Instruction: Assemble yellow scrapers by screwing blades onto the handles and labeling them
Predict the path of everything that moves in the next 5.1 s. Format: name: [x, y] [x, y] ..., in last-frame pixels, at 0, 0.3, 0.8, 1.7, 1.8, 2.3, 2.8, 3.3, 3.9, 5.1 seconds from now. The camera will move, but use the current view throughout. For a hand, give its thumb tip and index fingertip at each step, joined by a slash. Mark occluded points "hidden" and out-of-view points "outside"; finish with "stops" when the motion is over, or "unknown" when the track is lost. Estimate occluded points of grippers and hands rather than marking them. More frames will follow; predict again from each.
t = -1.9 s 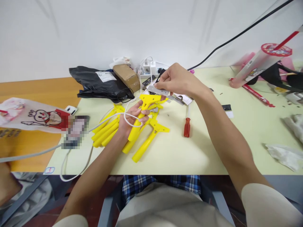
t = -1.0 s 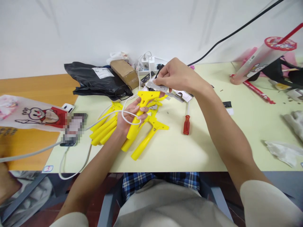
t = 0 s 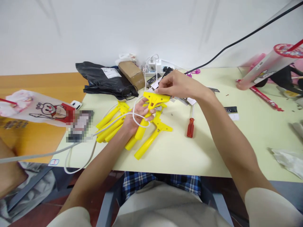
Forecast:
metal scraper blade: [160, 93] [158, 91] [160, 94] [158, 94] [158, 94] [158, 95] [148, 89] [150, 91] [153, 91] [151, 92]
left hand: [151, 107]/[149, 99] [151, 111]/[147, 100] [151, 110]/[149, 99] [151, 112]/[146, 100] [151, 113]/[147, 101] [152, 114]/[148, 102] [148, 108]/[141, 98] [148, 109]/[142, 99] [150, 111]/[146, 99] [151, 113]/[144, 101]
right hand: [157, 94]/[167, 95] [152, 94]/[162, 94] [156, 96]/[167, 96] [151, 96]/[162, 96] [153, 96]/[163, 96] [155, 95]/[167, 98] [174, 107]/[175, 105] [173, 121]/[173, 116] [175, 116]/[173, 115] [160, 102]/[162, 93]

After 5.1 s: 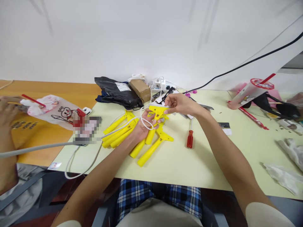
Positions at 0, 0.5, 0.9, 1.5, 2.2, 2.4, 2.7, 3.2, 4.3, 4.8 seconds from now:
red-handled screwdriver: [190, 135] [190, 135] [190, 135] [187, 137] [177, 65] [181, 67] [178, 71] [174, 75] [173, 76] [175, 79]
right hand: [165, 114]/[167, 107] [164, 111]/[162, 108] [165, 106]/[164, 103] [191, 139]/[184, 142] [171, 74]/[180, 32] [174, 75]/[182, 35] [171, 80]/[177, 43] [169, 84]/[171, 52] [167, 80]/[171, 51] [172, 84]/[170, 59]

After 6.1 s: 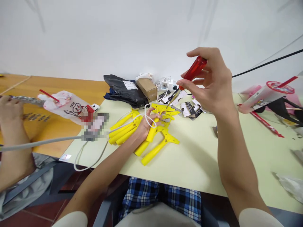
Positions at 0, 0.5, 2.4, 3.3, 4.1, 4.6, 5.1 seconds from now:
yellow scraper handle: [155, 122] [156, 122] [155, 121] [156, 121] [144, 112] [140, 112] [143, 114]
metal scraper blade: [160, 104] [161, 104] [160, 103] [162, 103] [147, 93] [141, 94] [144, 96]
red-handled screwdriver: [188, 77] [188, 79] hidden [201, 72] [187, 72] [191, 71] [161, 94]
left hand: [160, 118]/[155, 109] [161, 117]/[154, 110] [160, 115]/[154, 109] [160, 116]/[154, 109] [147, 108]/[142, 100] [143, 107]/[136, 101] [146, 108]/[139, 103]

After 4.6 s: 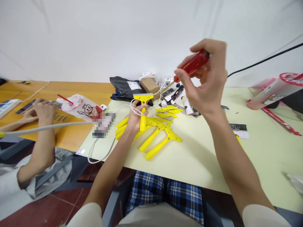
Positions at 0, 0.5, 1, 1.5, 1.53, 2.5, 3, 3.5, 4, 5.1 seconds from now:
yellow scraper handle: [143, 111] [145, 113] [148, 116] [153, 121] [153, 121] [152, 123] [152, 127] [152, 129] [152, 128] [155, 129]
metal scraper blade: [143, 94] [146, 96] [149, 100] [161, 104] [161, 105] [161, 107] [163, 110] [165, 112] [166, 111] [169, 114]
red-handled screwdriver: [185, 72] [161, 94] [173, 83] [179, 78] [179, 78] [176, 79] [176, 81] [178, 79] [181, 75] [188, 73]
left hand: [146, 106]/[139, 101] [148, 108]/[141, 103] [151, 109]/[145, 105] [158, 114]/[155, 109] [158, 114]/[155, 109] [159, 113]/[156, 111] [159, 113]/[157, 112] [160, 114]/[157, 114] [159, 113]/[156, 113] [161, 114]/[158, 115]
right hand: [175, 75]/[186, 54] [156, 97]/[157, 88] [166, 87]/[172, 70] [170, 79]/[182, 61] [170, 80]/[182, 61] [164, 84]/[177, 66] [166, 82]/[174, 67] [168, 80]/[176, 61] [173, 79]/[183, 53] [183, 71]/[193, 53]

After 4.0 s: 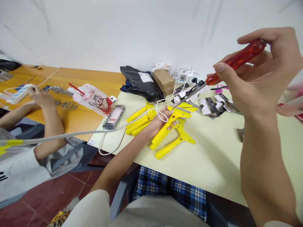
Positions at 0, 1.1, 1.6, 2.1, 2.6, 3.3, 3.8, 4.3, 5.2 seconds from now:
yellow scraper handle: [166, 127] [169, 128] [169, 128] [169, 130] [170, 130] [169, 130] [171, 131] [170, 132] [167, 130]
metal scraper blade: [183, 110] [186, 113] [187, 115] [189, 118] [190, 119] [189, 118] [190, 120] [190, 120] [186, 114]
red-handled screwdriver: [224, 70] [227, 68] [226, 68] [226, 70] [226, 70] [225, 70] [220, 74] [217, 77] [199, 87]
left hand: [176, 112]/[171, 112] [178, 114]/[172, 113] [179, 116]/[174, 113] [180, 118]/[178, 117] [181, 119]/[178, 120] [182, 119]/[177, 121] [183, 120]/[178, 122] [183, 120]/[178, 122] [181, 116]/[174, 117]
right hand: [211, 75]/[236, 38] [224, 65]/[239, 40] [223, 66]/[236, 41] [221, 68]/[235, 39] [213, 73]/[235, 35] [209, 79]/[233, 33] [204, 83]/[221, 43] [202, 86]/[216, 46] [192, 106]/[200, 62]

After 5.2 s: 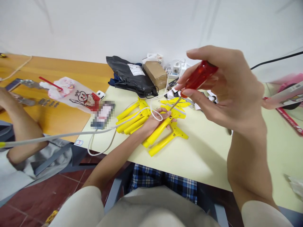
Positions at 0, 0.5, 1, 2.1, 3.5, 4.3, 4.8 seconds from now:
metal scraper blade: [178, 110] [179, 110] [179, 110] [173, 103] stops
red-handled screwdriver: [192, 84] [200, 85] [198, 81] [193, 81] hidden [186, 83] [185, 88]
left hand: [173, 112]/[167, 113] [172, 111]/[167, 112] [173, 111]/[167, 112] [170, 110]/[165, 109] [169, 110]/[163, 109] stops
right hand: [184, 105]/[194, 52] [190, 106]/[199, 44] [183, 104]/[202, 41] [180, 98]/[199, 39] unknown

